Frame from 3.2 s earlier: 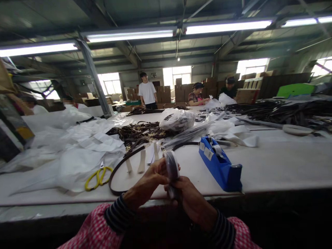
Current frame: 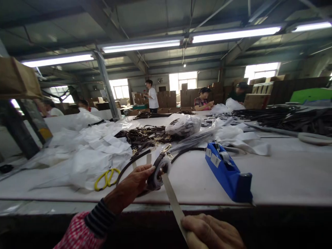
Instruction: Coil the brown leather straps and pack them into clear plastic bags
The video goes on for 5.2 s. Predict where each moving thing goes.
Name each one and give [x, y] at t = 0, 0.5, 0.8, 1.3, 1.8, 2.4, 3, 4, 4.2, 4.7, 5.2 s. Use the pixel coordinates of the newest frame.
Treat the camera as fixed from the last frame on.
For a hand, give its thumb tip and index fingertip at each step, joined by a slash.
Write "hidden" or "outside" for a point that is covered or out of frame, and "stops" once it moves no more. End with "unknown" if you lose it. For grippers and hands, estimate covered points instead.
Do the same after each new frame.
brown leather strap in clear sleeve: [159, 173] [164, 177] [164, 177] [161, 176] [159, 176] [161, 179] [171, 174] [182, 174] [182, 174] [174, 171] [171, 170]
beige paper strip: [174, 202] [176, 207] [173, 207] [173, 203] [174, 205] [173, 206] [180, 197] [187, 191] [187, 189] [188, 191] [200, 161]
left hand: [157, 167]/[162, 172] [168, 174]/[169, 180] [169, 178]/[161, 182] [164, 172]/[164, 178] [161, 172]/[162, 177] [165, 175]/[166, 182] [173, 172]/[172, 174] [187, 175]/[182, 183] [187, 175]/[182, 182] [178, 171]/[176, 178] [173, 167]/[172, 175]

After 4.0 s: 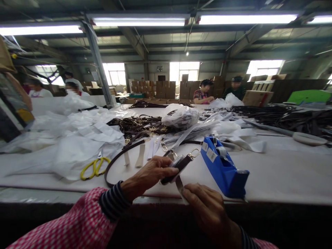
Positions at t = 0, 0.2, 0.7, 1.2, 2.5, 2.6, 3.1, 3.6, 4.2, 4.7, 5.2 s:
brown leather strap in clear sleeve: [176, 169] [176, 169] [167, 165] [164, 163] [169, 176] [170, 175] [175, 176] [172, 174] [172, 179] [167, 170] [167, 165]
beige paper strip: [180, 186] [180, 184] [182, 186] [197, 155] stops
white paper band: hidden hidden [174, 191] [174, 188] [168, 179] [169, 177] [175, 179] [171, 178] [170, 178] [170, 172] [167, 167]
left hand: [181, 169]/[174, 177] [182, 169]/[174, 176] [172, 165]/[169, 171] [167, 161]/[165, 168] [171, 185]/[173, 169] [171, 185]/[172, 171] [174, 184]/[179, 178] [174, 181]/[174, 184] [175, 185]/[174, 186] [170, 173]/[168, 175] [168, 170]/[166, 170]
right hand: [194, 195]/[182, 194] [190, 192]/[182, 196] [191, 198]/[191, 209] [187, 175]/[181, 164] [176, 182]/[174, 181] [175, 182]/[174, 183] [178, 178]/[176, 184] [177, 181]/[175, 185] [189, 196]/[172, 175] [238, 164]/[244, 173] [246, 173]/[252, 184]

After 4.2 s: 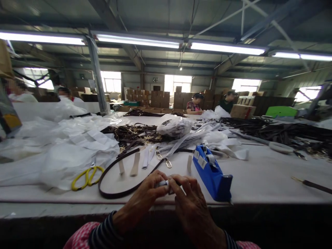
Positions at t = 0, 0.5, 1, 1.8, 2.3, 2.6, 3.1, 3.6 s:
brown leather strap in clear sleeve: [166, 185] [161, 176] [161, 172] [184, 182] [179, 181] [181, 179] [179, 182] [173, 200]
white paper band: [164, 183] [164, 179] [161, 174] [186, 184] [178, 182] [176, 183] [175, 183] hidden
piece of clear tape: hidden hidden [225, 175] [192, 190] hidden hidden hidden hidden
left hand: [169, 189]/[168, 191] [164, 179]/[162, 182] [162, 177]/[160, 177] [186, 184]/[184, 191] [181, 181]/[179, 190] [177, 178]/[177, 194] [176, 179]/[172, 196] [176, 203]/[183, 196]
right hand: [182, 200]/[166, 180] [222, 169]/[227, 177] [228, 176]/[233, 186] [195, 188]/[198, 203] [181, 184]/[182, 197] [180, 188]/[172, 189] [188, 199]/[184, 189] [180, 199]/[170, 191]

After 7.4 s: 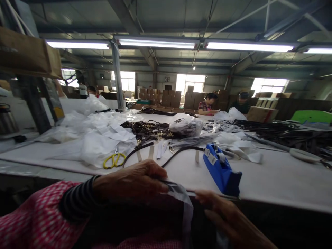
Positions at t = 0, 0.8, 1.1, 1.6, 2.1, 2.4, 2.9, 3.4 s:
brown leather strap in clear sleeve: [179, 192] [188, 184] [178, 185] [174, 190] [177, 196] [177, 202] [176, 199] [178, 198]
left hand: [172, 190]/[162, 195] [178, 176]/[177, 178] [169, 173]/[171, 175] [170, 178]/[168, 184] [163, 180]/[159, 187] [169, 193]/[174, 190] [176, 194]/[176, 199] [161, 192]/[159, 202]
right hand: [207, 209]/[199, 187] [195, 189]/[202, 208] [183, 193]/[185, 206] [176, 201]/[176, 206] [187, 205]/[191, 220] [187, 206]/[195, 220] [190, 202]/[196, 217] [193, 201]/[201, 217]

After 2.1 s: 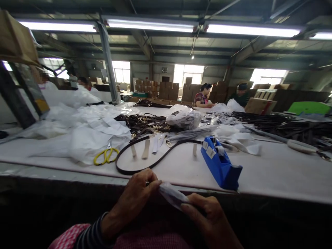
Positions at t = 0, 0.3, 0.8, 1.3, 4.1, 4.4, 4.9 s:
brown leather strap in clear sleeve: [173, 195] [173, 204] [172, 201] [176, 199] [163, 213] [143, 198] [141, 151]
left hand: [158, 177]/[153, 185] [163, 193]/[170, 189] [171, 196]/[171, 199] [154, 192]/[153, 202] [138, 222]/[133, 233] [139, 203]/[137, 217] [135, 144]/[144, 143]
right hand: [184, 205]/[188, 219] [184, 207]/[192, 220] [186, 202]/[194, 217] [191, 200]/[199, 216] [170, 227]/[167, 208] [152, 196]/[147, 198] [149, 184]/[142, 192]

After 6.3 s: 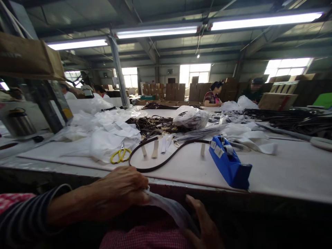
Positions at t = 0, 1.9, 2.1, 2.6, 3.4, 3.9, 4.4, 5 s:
brown leather strap in clear sleeve: [158, 201] [184, 174] [177, 148] [179, 163] [174, 180] [179, 149] [190, 165] [193, 166]
left hand: [147, 194]/[136, 203] [188, 156]/[192, 173] [179, 137]/[185, 142] [184, 175]/[186, 168] [176, 156]/[176, 176] [182, 152]/[184, 149] unknown
right hand: [186, 230]/[188, 205] [190, 188]/[182, 180] [180, 185]/[170, 193] [192, 204]/[183, 186] [183, 186]/[174, 185] [180, 178]/[171, 193] [188, 176]/[191, 193] [193, 174]/[193, 172]

